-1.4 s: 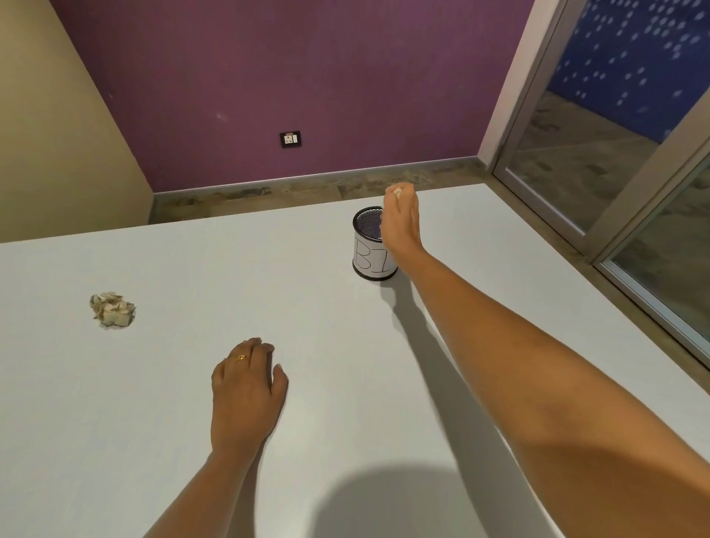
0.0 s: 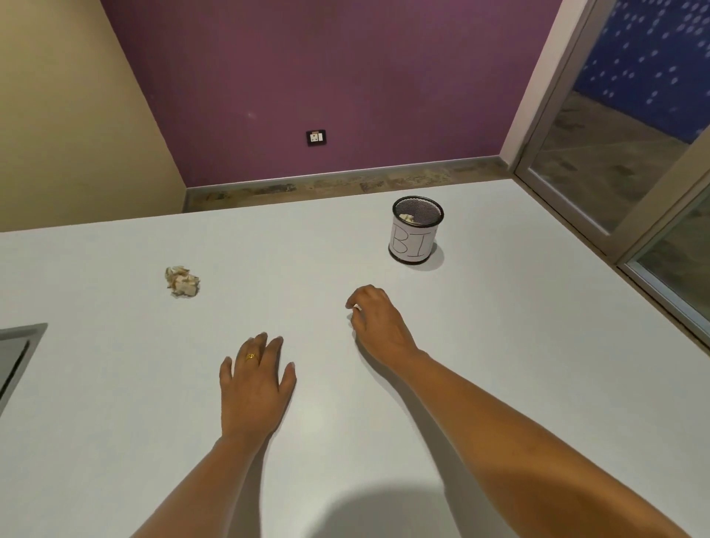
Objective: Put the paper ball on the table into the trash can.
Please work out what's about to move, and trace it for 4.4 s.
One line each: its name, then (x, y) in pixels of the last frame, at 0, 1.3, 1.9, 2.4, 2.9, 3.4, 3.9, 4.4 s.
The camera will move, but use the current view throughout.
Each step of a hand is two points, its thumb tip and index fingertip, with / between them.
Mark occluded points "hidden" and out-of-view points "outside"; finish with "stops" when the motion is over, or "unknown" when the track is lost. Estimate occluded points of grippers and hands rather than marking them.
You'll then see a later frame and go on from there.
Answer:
beige crumpled paper ball: (182, 282) (168, 296) (236, 316) hidden hidden hidden (416, 218) (416, 218)
left hand: (287, 364)/(276, 349) (158, 382)/(137, 364) (160, 385)/(139, 365) (296, 363)/(279, 339) (308, 363)/(287, 347) stops
right hand: (360, 307)/(350, 304) (181, 303)/(175, 283) (247, 319)/(238, 314) (329, 267)/(361, 291) (394, 240)/(406, 266) (384, 194)/(404, 194) (387, 220)/(407, 204) (363, 329)/(367, 310)

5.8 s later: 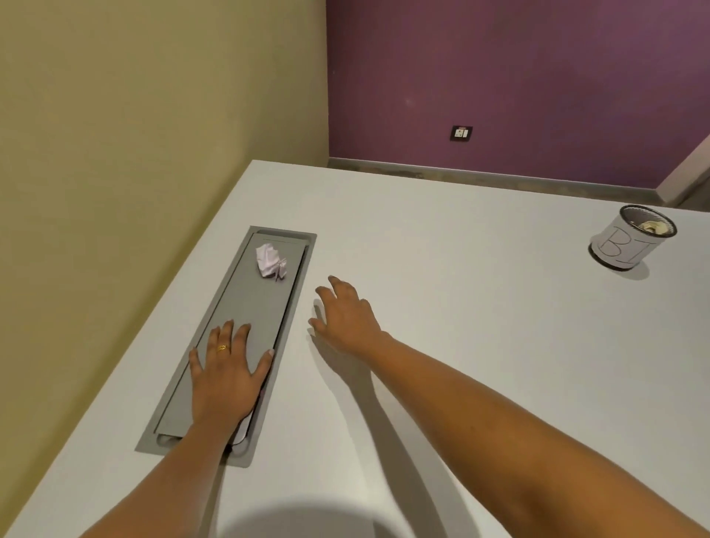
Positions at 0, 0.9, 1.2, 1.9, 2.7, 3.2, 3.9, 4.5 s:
white crumpled paper ball: (270, 262) (264, 287) (276, 305) hidden hidden hidden (618, 224) hidden
left hand: (269, 347)/(244, 323) (268, 347)/(243, 328) (267, 350)/(242, 328) (300, 348)/(287, 331) (558, 344)/(533, 325) (571, 329)/(538, 313) (563, 330)/(535, 315) (561, 330)/(535, 315)
right hand: (314, 315)/(321, 287) (268, 281)/(265, 269) (286, 306)/(278, 306) (409, 315)/(429, 348) (616, 285)/(638, 315) (665, 232)/(659, 211) (634, 223)/(631, 215) (634, 226)/(625, 219)

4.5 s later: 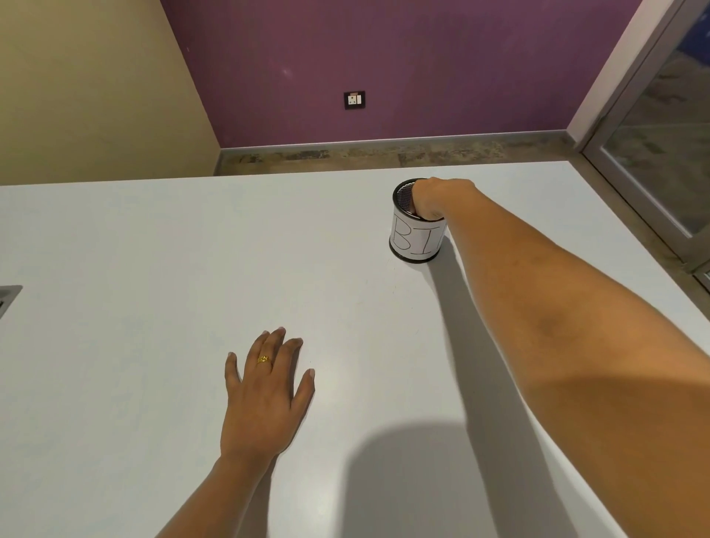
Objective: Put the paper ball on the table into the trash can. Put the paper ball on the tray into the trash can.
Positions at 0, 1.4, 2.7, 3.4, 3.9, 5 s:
white crumpled paper ball: hidden hidden outside outside hidden (383, 493)
left hand: (307, 370)/(298, 347) (269, 473)/(275, 407) outside outside outside outside/(214, 529)
right hand: (425, 203)/(423, 193) (394, 372)/(387, 364) outside outside outside (385, 520)/(354, 500)

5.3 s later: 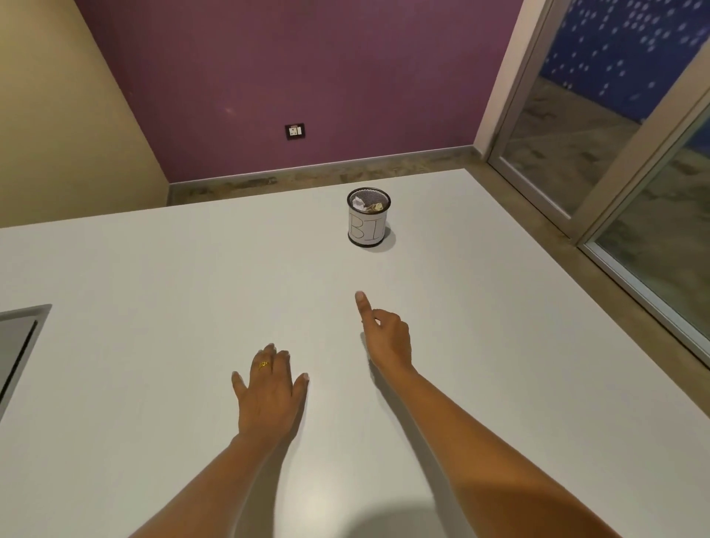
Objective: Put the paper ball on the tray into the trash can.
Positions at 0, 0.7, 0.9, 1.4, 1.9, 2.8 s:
white crumpled paper ball: (372, 315) (374, 223) (375, 211) (378, 182) (366, 199) (369, 206)
left hand: (302, 377)/(283, 368) (319, 295)/(302, 291) (316, 289)/(301, 281) stops
right hand: (361, 294)/(367, 335) (367, 208)/(358, 222) (370, 185)/(376, 206) (377, 188)/(372, 179) (375, 199)/(374, 196) (384, 197)/(378, 193)

